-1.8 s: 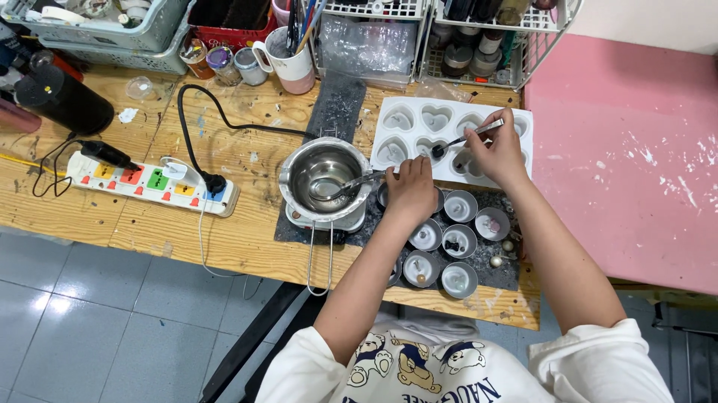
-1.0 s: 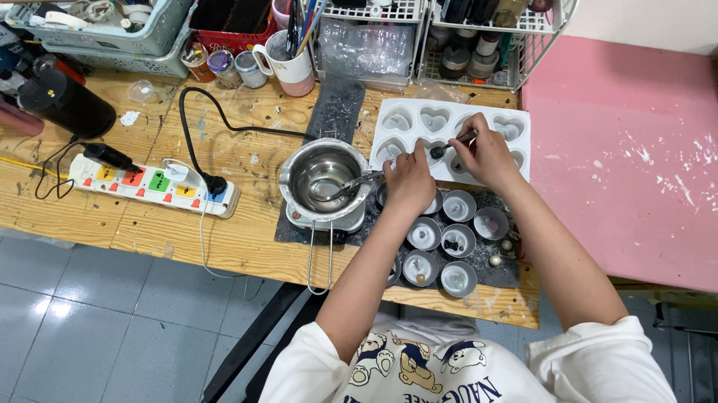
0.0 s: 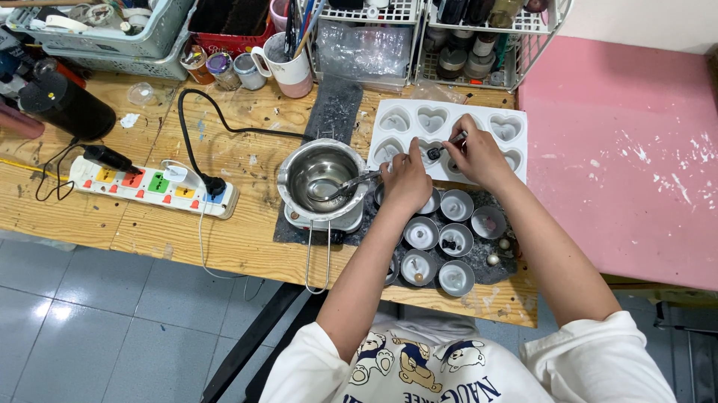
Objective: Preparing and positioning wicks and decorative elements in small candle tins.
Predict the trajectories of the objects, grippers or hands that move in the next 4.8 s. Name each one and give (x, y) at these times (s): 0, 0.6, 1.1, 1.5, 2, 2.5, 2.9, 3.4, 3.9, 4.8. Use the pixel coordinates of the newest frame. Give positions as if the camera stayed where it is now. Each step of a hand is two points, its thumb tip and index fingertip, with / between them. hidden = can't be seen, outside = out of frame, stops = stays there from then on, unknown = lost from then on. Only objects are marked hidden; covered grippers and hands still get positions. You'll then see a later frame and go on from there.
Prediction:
metal tweezers: (457, 140) (459, 143) (459, 143) (524, 148) (576, 268) (551, 291) (549, 283) (565, 248) (552, 221) hidden
left hand: (424, 177)/(412, 139) (419, 172)/(414, 133) (422, 175)/(422, 136) (424, 182)/(418, 142) (468, 250)/(478, 237) (479, 276)/(487, 264) (487, 280)/(490, 263) (489, 288)/(490, 268) (452, 282)/(470, 270) (434, 280)/(452, 272)
right hand: (444, 144)/(457, 134) (444, 148)/(459, 139) (443, 148)/(458, 139) (518, 151)/(539, 141) (568, 265)/(576, 269) (533, 286)/(540, 284) (534, 277)/(543, 278) (556, 250)/(569, 250) (544, 232)/(557, 230) (455, 107)/(466, 101)

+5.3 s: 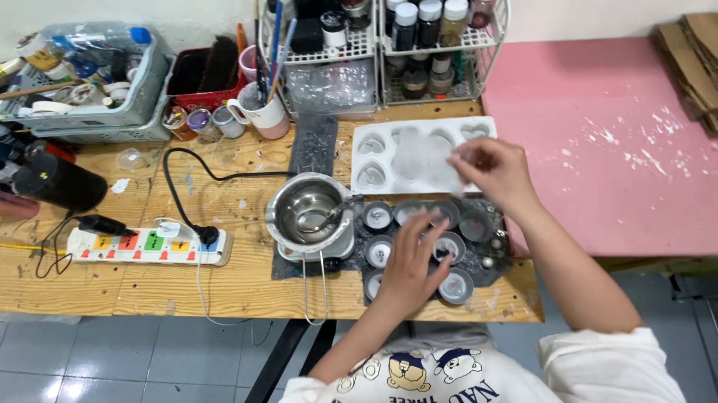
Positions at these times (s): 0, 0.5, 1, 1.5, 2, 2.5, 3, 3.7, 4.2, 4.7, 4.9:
small clear zip bag: (426, 157) (478, 246) (476, 248) (453, 226) (485, 232) (477, 248) (477, 239) (479, 238) (479, 239) (495, 242) (482, 238)
pearl bead: (496, 244) hidden hidden hidden hidden (503, 234) (508, 235) hidden hidden hidden hidden
pearl bead: (487, 262) (487, 262) (487, 262) (487, 262) (487, 262) (487, 262) (487, 262) (499, 243) hidden hidden hidden
left hand: (451, 261)/(447, 224) (476, 271)/(483, 215) (489, 286)/(494, 220) (466, 251)/(447, 207) (469, 258)/(473, 218) (474, 272)/(482, 225) (476, 259)/(475, 212) (482, 260)/(472, 209) (480, 261)/(471, 210) (489, 266)/(487, 214) (482, 262)/(476, 210)
right hand: (454, 159)/(457, 156) (501, 249)/(490, 233) (481, 259)/(482, 249) (467, 257)/(478, 254) (494, 252)/(503, 249) (512, 247)/(511, 236) (508, 245)/(508, 231) (497, 250)/(502, 243) (491, 257)/(498, 246) (513, 239)/(515, 231) (505, 254)/(505, 244)

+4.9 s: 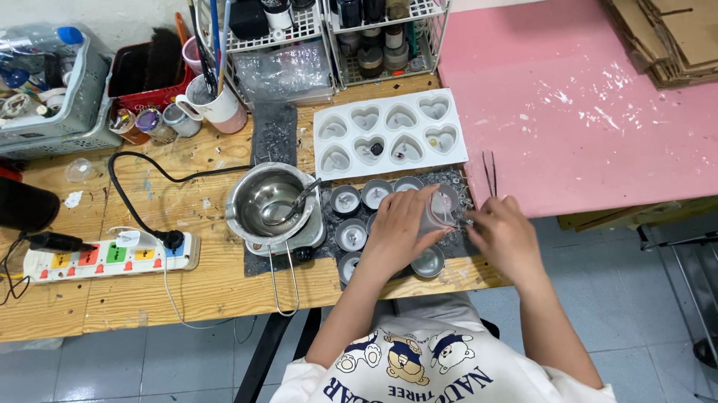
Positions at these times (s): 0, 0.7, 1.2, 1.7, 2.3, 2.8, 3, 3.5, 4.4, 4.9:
small clear zip bag: (439, 212) (433, 218) (441, 224) (437, 239) (446, 260) (530, 176) (505, 175) (508, 178) (515, 184) (515, 184)
left hand: (446, 236)/(434, 184) (448, 238)/(433, 187) (460, 247)/(439, 188) (444, 225)/(443, 221) (445, 234)/(449, 228) (400, 252)/(410, 240) (405, 258)/(414, 249) (426, 260)/(431, 249) (491, 263)/(466, 238) (491, 262)/(466, 243)
right hand: (471, 225)/(470, 216) (476, 215)/(476, 209) (463, 224)/(463, 212) (456, 231)/(455, 223) (467, 237)/(464, 234) (544, 140)/(549, 142) (514, 140)/(532, 121) (471, 184)/(475, 175) (476, 217)/(471, 209) (477, 212)/(474, 204)

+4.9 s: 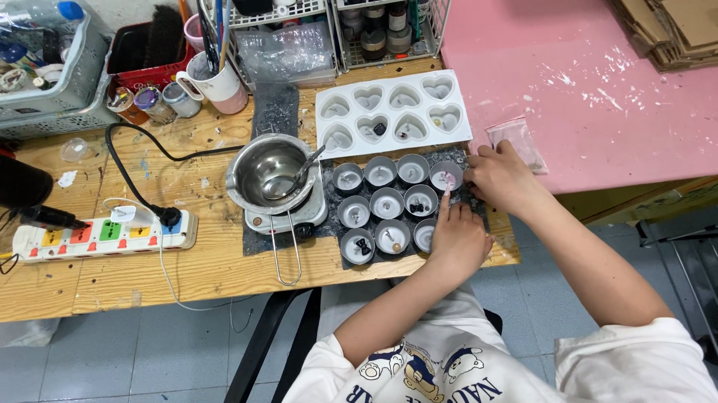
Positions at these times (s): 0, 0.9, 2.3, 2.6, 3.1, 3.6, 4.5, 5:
small thin metal pin: hidden hidden (482, 199) (480, 216) (470, 234) (445, 246) hidden hidden
left hand: (493, 240)/(468, 223) (492, 239)/(468, 220) (476, 203)/(477, 179) (467, 210)/(474, 194) (426, 218)/(436, 230) (441, 245)/(432, 249) (421, 237)/(418, 238) (418, 240)/(414, 240)
right hand: (478, 191)/(475, 183) (480, 187)/(474, 179) (492, 202)/(489, 194) (490, 223)/(488, 214) (483, 236)/(487, 230) (452, 253)/(453, 242) (497, 170)/(497, 161) (489, 172)/(487, 169)

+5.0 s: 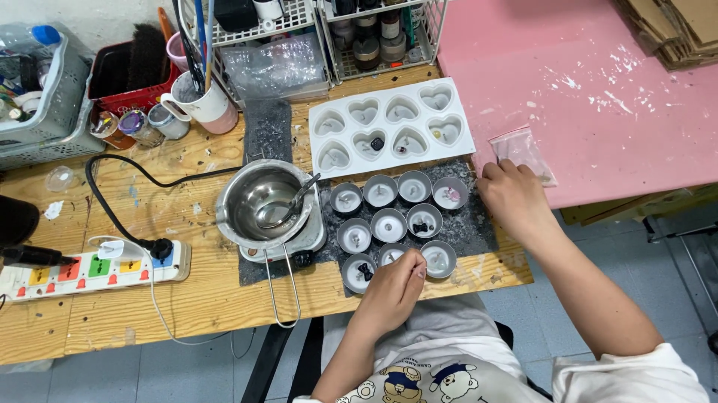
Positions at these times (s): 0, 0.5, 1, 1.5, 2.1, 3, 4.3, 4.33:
small clear zip bag: (523, 156) (523, 156) (523, 156) (523, 156) (523, 156) (523, 156) (442, 250) (443, 251)
left hand: (422, 272)/(419, 271) (440, 266)/(437, 263) (460, 274)/(456, 263) (463, 274)/(460, 258) (456, 271)/(453, 253) (464, 273)/(460, 254) (442, 258)/(443, 250) (442, 259)/(443, 251)
right hand: (492, 193)/(489, 189) (476, 239)/(473, 217) (478, 275)/(474, 266) (485, 271)/(484, 257) (493, 206)/(491, 198) (485, 235)/(485, 223) (503, 195)/(526, 173) (503, 195)/(521, 175)

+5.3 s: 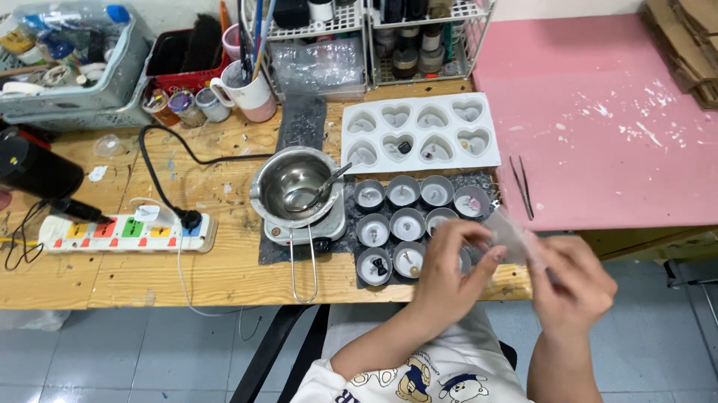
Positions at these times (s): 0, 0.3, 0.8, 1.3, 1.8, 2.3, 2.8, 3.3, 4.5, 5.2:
small clear zip bag: (510, 237) (508, 262) (514, 275) (486, 255) (459, 237) (465, 242) (472, 242) (478, 249) (470, 256) (545, 177)
left hand: (498, 251)/(483, 232) (503, 255)/(501, 256) (522, 274)/(517, 274) (513, 293)/(499, 223) (489, 264)/(465, 207) (494, 270)/(473, 210) (481, 262)/(481, 212) (472, 236)/(471, 227) (464, 242)/(466, 239) (373, 263)/(391, 259)
right hand: (530, 248)/(536, 235) (515, 276)/(519, 252) (521, 285)/(511, 281) (511, 256)/(509, 265) (493, 241)/(492, 229) (492, 244)/(495, 227) (497, 244)/(493, 235) (494, 256)/(493, 235) (502, 240)/(482, 236) (542, 165)/(571, 144)

